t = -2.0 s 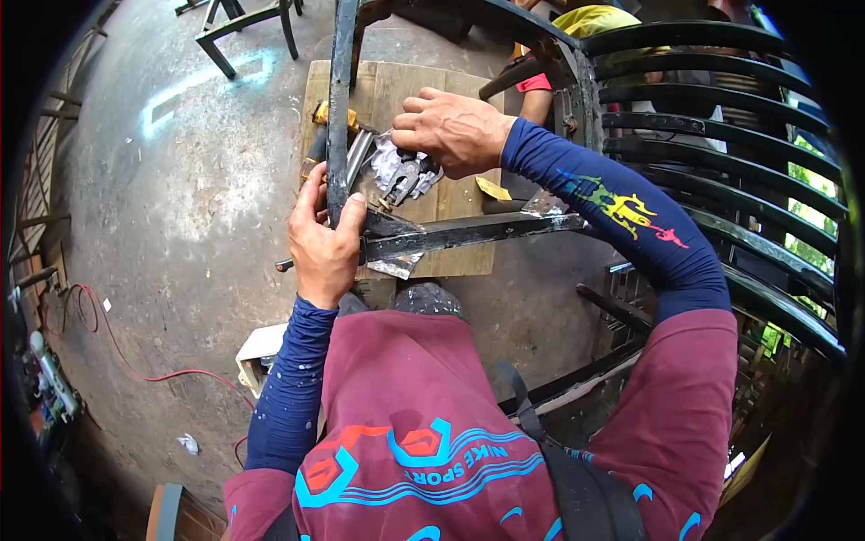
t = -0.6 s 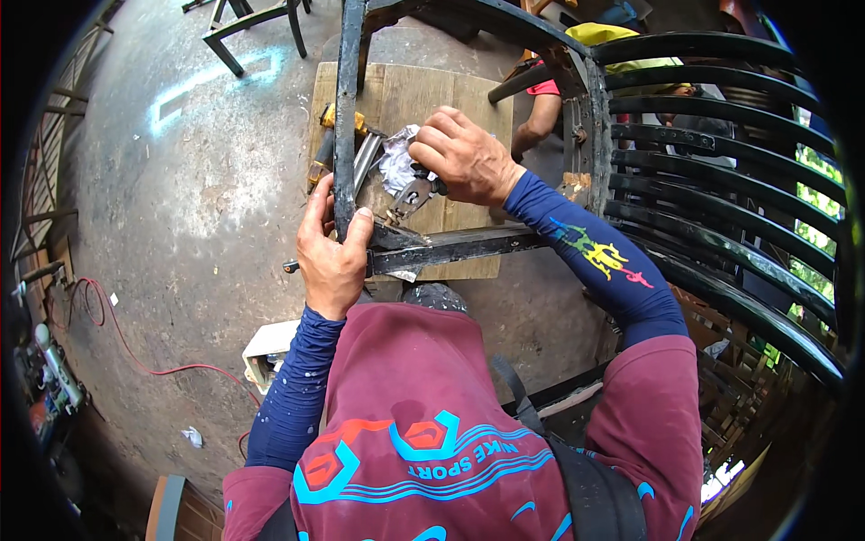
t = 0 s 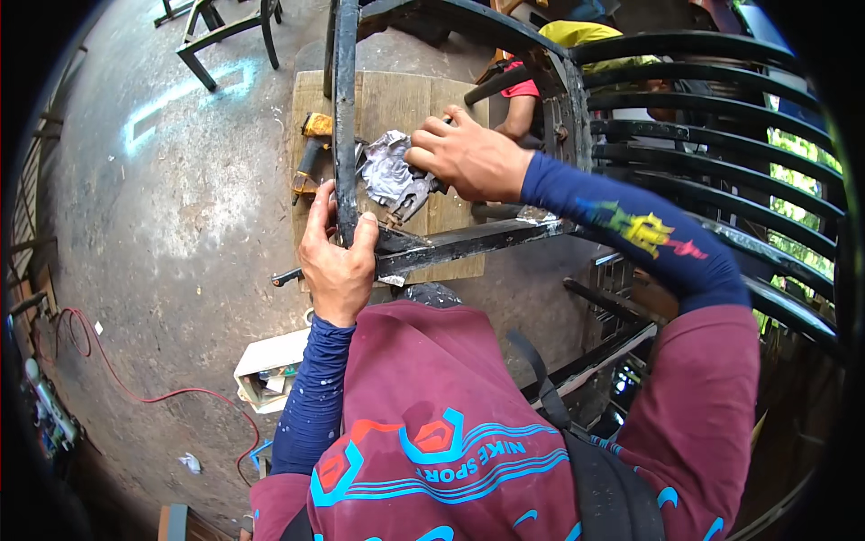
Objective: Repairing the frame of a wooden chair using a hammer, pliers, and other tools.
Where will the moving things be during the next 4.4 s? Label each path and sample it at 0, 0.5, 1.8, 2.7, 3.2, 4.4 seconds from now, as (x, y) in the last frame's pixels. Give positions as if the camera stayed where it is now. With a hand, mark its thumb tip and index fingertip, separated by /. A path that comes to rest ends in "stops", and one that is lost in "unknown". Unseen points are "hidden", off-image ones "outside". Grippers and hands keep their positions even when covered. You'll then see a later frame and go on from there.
rusty bolt: (392, 220) (386, 218) (374, 217) hidden hidden hidden
right hand: (446, 168)/(422, 154) (458, 192)/(454, 190) (449, 207)/(436, 198) (428, 172)/(416, 160) (422, 167)/(415, 155) (431, 178)/(423, 167)

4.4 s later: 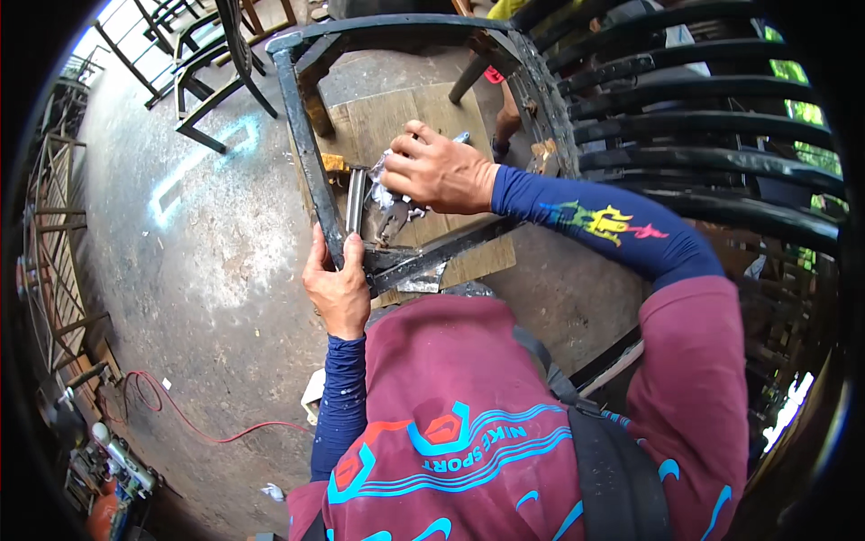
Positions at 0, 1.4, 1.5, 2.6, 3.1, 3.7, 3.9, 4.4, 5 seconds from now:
pliers with orange and black handles: (399, 211) (377, 214) (376, 212) (453, 229) (468, 214) stops
metal hex key: hidden hidden hidden hidden hidden hidden (255, 194) (327, 181) (391, 279)
left hand: (351, 233)/(324, 220) (355, 234)/(326, 220) (355, 234)/(325, 220) (368, 208)/(365, 213) (370, 208)/(368, 206) (326, 187)/(326, 187) (244, 189)/(253, 178) (329, 185)/(340, 174) (402, 242)/(407, 241)
right hand: (414, 191)/(404, 183) (401, 180)/(386, 177) (405, 175)/(388, 171) (464, 253)/(461, 227) (511, 305)/(504, 293) (494, 293)/(478, 288) (389, 185)/(372, 155) (367, 199)/(378, 195) (404, 270)/(367, 225)

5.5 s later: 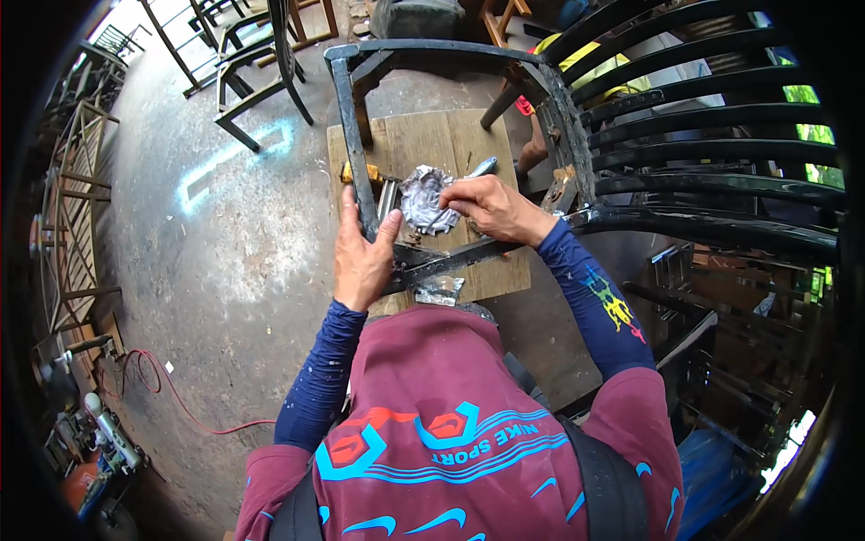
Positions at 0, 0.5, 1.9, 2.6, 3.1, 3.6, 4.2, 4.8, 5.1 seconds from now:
metal hex key: (423, 244) (423, 227) (427, 211) (424, 214) (426, 213) (424, 215) (426, 215) (419, 218) (418, 220)
left hand: (396, 213)/(343, 182) (387, 219)/(353, 189) (425, 228)/(412, 232) (425, 226)/(412, 229) (421, 227)/(409, 232) (420, 231)/(409, 237) (422, 234)/(410, 241) (419, 238)/(406, 245) (414, 242)/(413, 232)
right hand: (451, 207)/(446, 203) (427, 216)/(428, 214) (457, 210)/(443, 197) (445, 211)/(438, 197) (436, 204)/(432, 212) (434, 204)/(436, 207) (429, 201)/(434, 199) (432, 210)/(416, 191) (436, 205)/(419, 196)

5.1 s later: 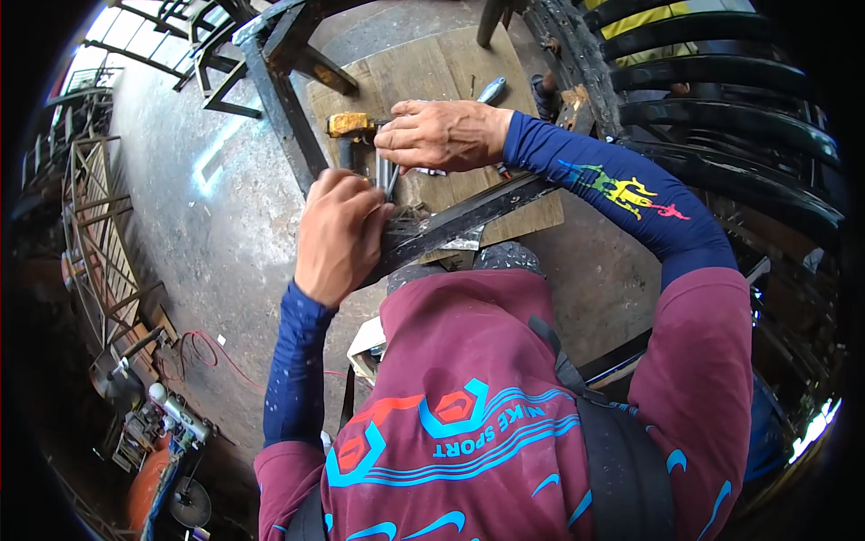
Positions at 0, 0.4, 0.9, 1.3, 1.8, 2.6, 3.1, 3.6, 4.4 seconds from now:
left hand: (383, 213)/(381, 202) (365, 223)/(347, 213) (328, 213)/(328, 201) (334, 213)/(326, 198) (334, 217)/(322, 204) (369, 203)/(343, 191) (363, 211)/(338, 202) (359, 212)/(333, 202) (331, 212)/(335, 190)
right hand: (412, 159)/(387, 153) (407, 166)/(400, 154) (400, 166)/(426, 157) (432, 170)/(406, 159) (404, 166)/(416, 151) (428, 167)/(395, 145) (422, 172)/(412, 164) (404, 167)/(428, 170) (431, 171)/(409, 155)

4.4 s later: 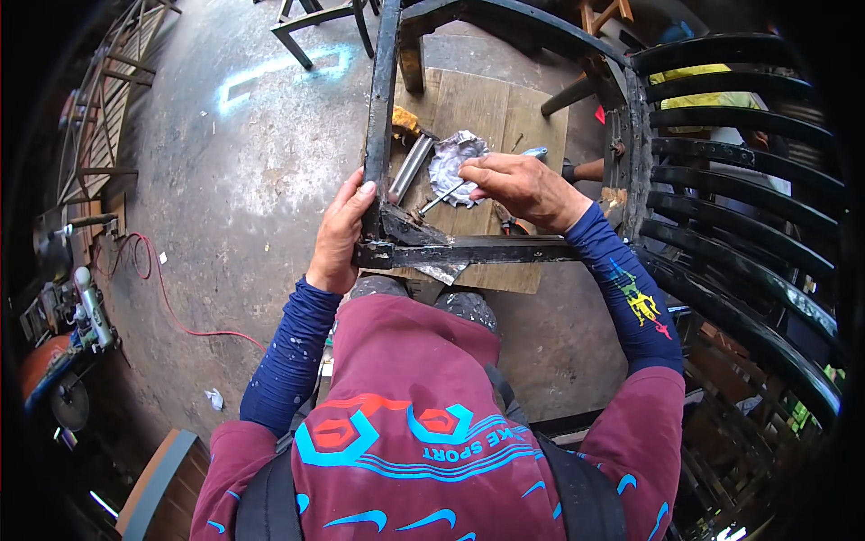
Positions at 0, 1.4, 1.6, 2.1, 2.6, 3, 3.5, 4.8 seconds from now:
left hand: (369, 186)/(373, 170) (376, 183)/(381, 173) (354, 176)/(387, 187) (400, 194)/(384, 175) (395, 190)/(385, 172) (386, 186)/(388, 183) (397, 199)/(379, 175) (386, 196)/(388, 192)
right hand: (475, 198)/(465, 175) (473, 181)/(454, 166) (466, 189)/(456, 175) (452, 186)/(469, 195) (478, 192)/(461, 173) (464, 185)/(464, 173) (440, 171)/(472, 178) (470, 182)/(447, 167)

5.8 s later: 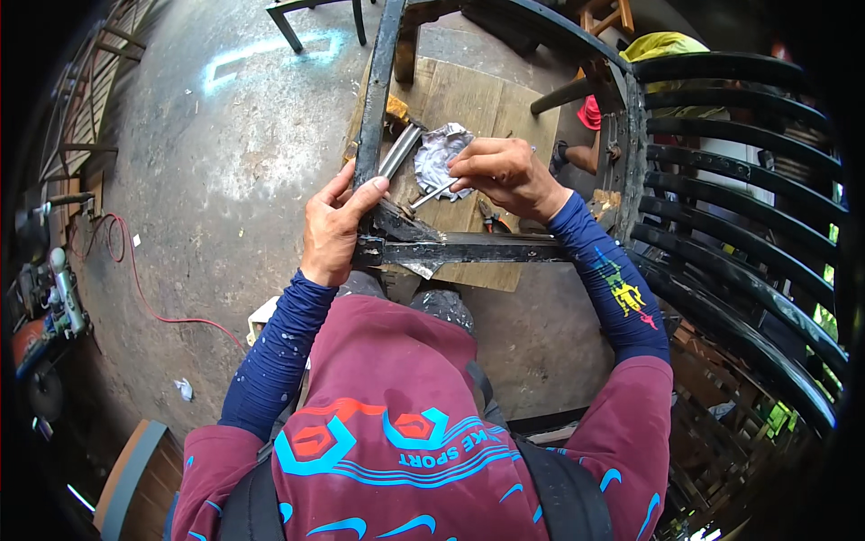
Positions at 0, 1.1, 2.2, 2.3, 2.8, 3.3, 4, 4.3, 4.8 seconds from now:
metal hex key: (434, 193) (428, 193) (436, 194) (435, 194) (432, 193) (433, 199) (436, 200) (440, 206) (455, 205)
rusty bolt: (409, 211) (403, 216) (411, 214) (409, 214) (408, 214) (409, 216) (414, 219) (417, 223) (435, 228)
left hand: (377, 182)/(372, 169) (348, 179)/(355, 167) (361, 177)/(361, 167) (361, 178)/(361, 170) (359, 178)/(362, 169) (363, 177)/(367, 168) (367, 178)/(367, 167) (372, 181)/(372, 167) (386, 188)/(382, 173)
right hand: (460, 186)/(455, 174) (459, 187)/(446, 173) (453, 169)/(451, 158) (457, 174)/(445, 146) (467, 173)/(445, 143) (456, 196)/(476, 182) (457, 182)/(455, 181) (454, 186)/(471, 206) (459, 186)/(487, 198)

